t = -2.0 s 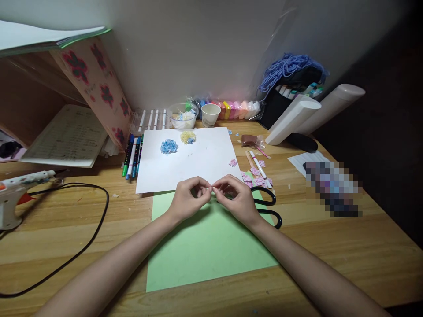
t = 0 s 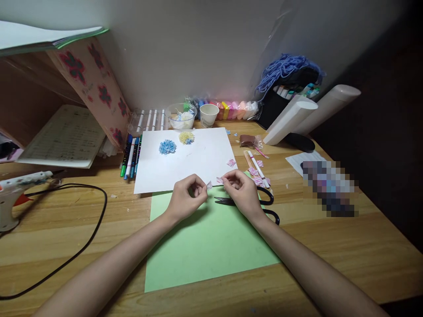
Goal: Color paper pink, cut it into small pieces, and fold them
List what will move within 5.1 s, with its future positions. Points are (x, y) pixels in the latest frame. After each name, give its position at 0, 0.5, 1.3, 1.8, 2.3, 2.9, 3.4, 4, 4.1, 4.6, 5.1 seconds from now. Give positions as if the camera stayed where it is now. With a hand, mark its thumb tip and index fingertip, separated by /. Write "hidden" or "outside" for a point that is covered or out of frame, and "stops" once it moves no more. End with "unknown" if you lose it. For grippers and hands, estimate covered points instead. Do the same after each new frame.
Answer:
left hand: (207, 189)/(204, 193) (210, 187)/(207, 192) (212, 188)/(210, 181) (215, 190)/(209, 194) (215, 193)/(209, 195) (214, 190)/(206, 189) (212, 192)/(211, 192) (211, 193)/(209, 193) (209, 193)/(208, 192) (207, 192)/(206, 192) (203, 184)/(208, 178)
right hand: (221, 179)/(223, 181) (214, 190)/(211, 189) (213, 186)/(211, 189) (215, 188)/(213, 192) (214, 189)/(215, 194) (215, 186)/(217, 190) (216, 190)/(215, 193) (217, 188)/(217, 192) (218, 186)/(219, 191) (222, 178)/(222, 180) (242, 166)/(238, 164)

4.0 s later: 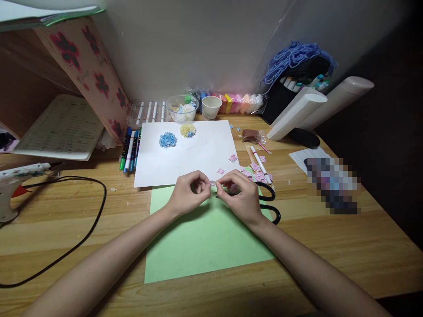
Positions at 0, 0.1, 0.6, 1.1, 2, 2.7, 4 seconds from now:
small pink paper piece: (213, 183) (214, 182) (211, 181) (209, 175) hidden (222, 184) (221, 184)
left hand: (212, 188)/(210, 187) (210, 188)/(209, 187) (208, 186)/(207, 186) (204, 178)/(209, 173) (224, 192)/(230, 169) (222, 192)/(223, 191) (216, 183)/(214, 189)
right hand: (218, 183)/(218, 187) (219, 181)/(220, 186) (223, 173)/(224, 175) (244, 160)/(240, 158) (237, 171)/(238, 172) (226, 187)/(224, 188) (226, 189)/(222, 188)

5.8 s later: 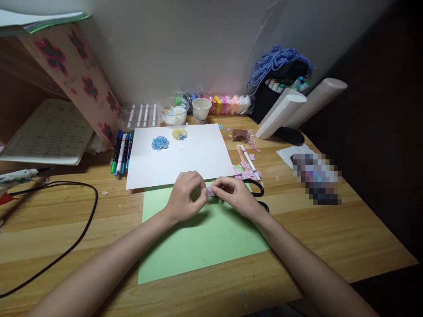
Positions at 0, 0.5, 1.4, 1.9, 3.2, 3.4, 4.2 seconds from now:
left hand: (205, 189)/(204, 195) (208, 188)/(205, 197) (206, 185)/(205, 196) (209, 186)/(206, 192) (206, 183)/(203, 192) (205, 182)/(203, 192) (200, 185)/(200, 182)
right hand: (211, 189)/(211, 194) (216, 183)/(217, 185) (215, 181)/(216, 183) (210, 184)/(213, 183) (214, 181)/(216, 184) (215, 179)/(217, 183) (224, 185)/(224, 185)

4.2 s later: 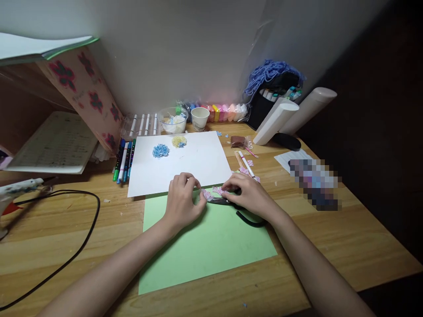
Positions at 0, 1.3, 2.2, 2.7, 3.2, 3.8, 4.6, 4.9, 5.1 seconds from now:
left hand: (200, 192)/(200, 189) (208, 195)/(208, 198) (209, 197)/(209, 201) (209, 197)/(209, 201) (207, 195)/(206, 196) (206, 197)/(207, 203) (200, 189)/(200, 198) (200, 187)/(199, 197) (202, 190)/(201, 198)
right hand: (223, 191)/(224, 191) (212, 192)/(212, 196) (212, 194)/(212, 199) (213, 197)/(211, 199) (214, 194)/(215, 196) (212, 196)/(214, 199) (215, 187)/(219, 190) (215, 188)/(213, 189) (215, 192)/(211, 194)

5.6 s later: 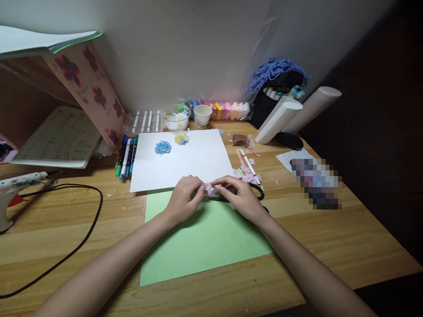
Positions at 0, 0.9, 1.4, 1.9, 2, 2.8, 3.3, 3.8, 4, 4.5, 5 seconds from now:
left hand: (204, 185)/(203, 195) (209, 190)/(211, 198) (208, 190)/(207, 200) (210, 196)/(205, 205) (210, 196)/(205, 205) (209, 197)/(206, 206) (209, 197)/(205, 206) (210, 196)/(203, 206) (208, 193)/(205, 192) (212, 195)/(211, 194) (207, 189)/(205, 193)
right hand: (215, 187)/(210, 187) (215, 194)/(209, 194) (213, 189)/(212, 190) (214, 191)/(215, 196) (214, 192)/(215, 196) (213, 193)/(215, 197) (212, 197)/(215, 198) (210, 199)/(213, 200) (212, 194)/(216, 196) stops

